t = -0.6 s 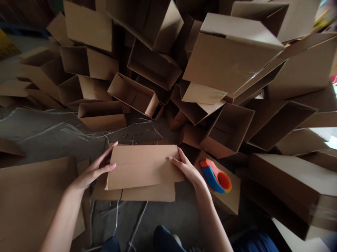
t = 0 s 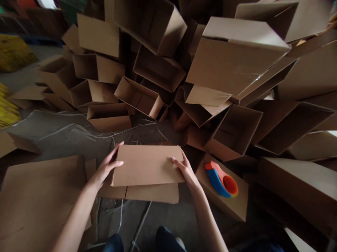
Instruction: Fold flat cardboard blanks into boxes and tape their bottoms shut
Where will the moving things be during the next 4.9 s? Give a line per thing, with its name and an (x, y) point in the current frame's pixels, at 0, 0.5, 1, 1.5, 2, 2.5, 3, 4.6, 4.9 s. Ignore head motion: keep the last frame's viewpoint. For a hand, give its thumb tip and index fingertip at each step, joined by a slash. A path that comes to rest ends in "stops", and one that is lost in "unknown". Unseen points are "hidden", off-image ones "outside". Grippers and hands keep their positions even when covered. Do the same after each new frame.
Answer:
small brown cardboard box: (149, 165) (147, 165) (150, 166) (149, 165) (147, 172) stops
blue and orange tape dispenser: (221, 180) (221, 180) (219, 177) (191, 169) (136, 154) (136, 158) (136, 160) (154, 158) (157, 157)
left hand: (123, 159)/(123, 142) (128, 158)/(124, 142) (127, 159)/(124, 142) (127, 159)/(123, 143) (128, 159)/(123, 143) (105, 150)/(117, 159) (118, 154)/(116, 166) (82, 150)/(75, 160) unknown
right hand: (173, 156)/(176, 145) (173, 156)/(175, 145) (212, 176)/(222, 177) unknown

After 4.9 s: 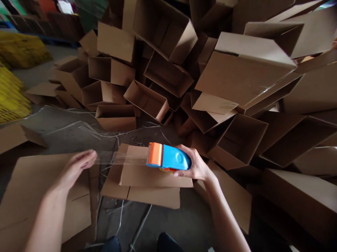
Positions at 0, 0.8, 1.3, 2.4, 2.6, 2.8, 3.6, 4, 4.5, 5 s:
blue and orange tape dispenser: (168, 158) (167, 161) (167, 161) (167, 160) (168, 160) (168, 161) (166, 162) (172, 165) (209, 160) (239, 166)
right hand: (170, 177)/(171, 155) (168, 178)/(170, 157) (169, 179)/(170, 157) (169, 178)/(170, 155) (169, 178)/(171, 157) (169, 178)/(170, 156) (167, 179)/(168, 156) (178, 180)/(170, 153) (216, 173)/(203, 151) (248, 175)/(236, 156)

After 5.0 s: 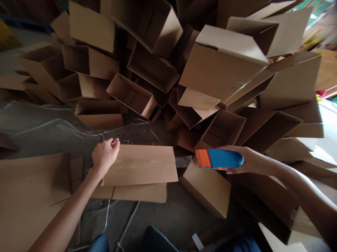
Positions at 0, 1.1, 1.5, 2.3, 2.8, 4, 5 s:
blue and orange tape dispenser: (219, 159) (209, 161) (194, 163) (187, 166) (201, 170) (214, 184) (214, 184)
right hand: (226, 167)/(216, 150) (217, 167)/(206, 154) (203, 172)/(193, 159) (187, 173)/(182, 158) (200, 175)/(202, 164) (114, 143)/(102, 130) (169, 142)/(168, 138)

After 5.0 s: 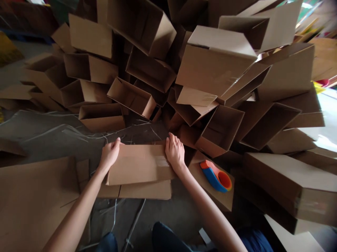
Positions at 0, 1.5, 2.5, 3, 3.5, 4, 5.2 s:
left hand: (119, 138)/(123, 147) (124, 157)/(121, 144) (126, 157)/(122, 146) (122, 156)/(122, 145) (118, 157)/(120, 142) (113, 151)/(117, 140) (114, 155)/(117, 143)
right hand: (169, 140)/(168, 136) (167, 149)/(175, 143) (172, 157)/(168, 154) (174, 158)/(176, 145) (175, 158)/(169, 147) (172, 152)/(173, 144) (173, 153)/(173, 143)

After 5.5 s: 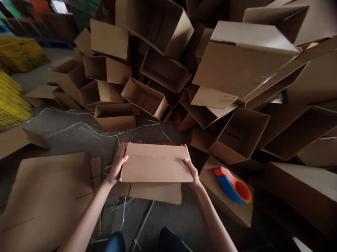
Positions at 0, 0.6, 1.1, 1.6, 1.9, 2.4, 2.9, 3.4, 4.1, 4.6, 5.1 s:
left hand: (128, 154)/(130, 143) (128, 151)/(132, 143) (123, 149)/(130, 143) (131, 160)/(130, 146) (131, 159)/(130, 147) (137, 158)/(130, 147) (142, 155)/(130, 147) (130, 160)/(129, 143) (131, 162)/(130, 147) (126, 160)/(130, 148) (127, 158)/(129, 147)

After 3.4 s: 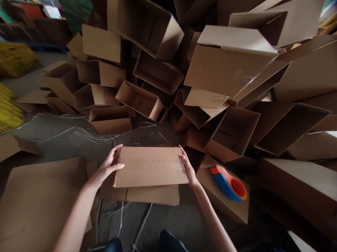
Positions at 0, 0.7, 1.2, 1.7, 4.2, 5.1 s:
left hand: (125, 163)/(124, 146) (126, 165)/(125, 149) (121, 163)/(125, 150) (122, 161)/(125, 150) (135, 165)/(123, 170) (136, 163)/(124, 168)
right hand: (183, 155)/(179, 146) (183, 155)/(180, 146) (184, 155)/(180, 145) (180, 158)/(181, 146) (150, 160)/(178, 142) (158, 158)/(181, 140)

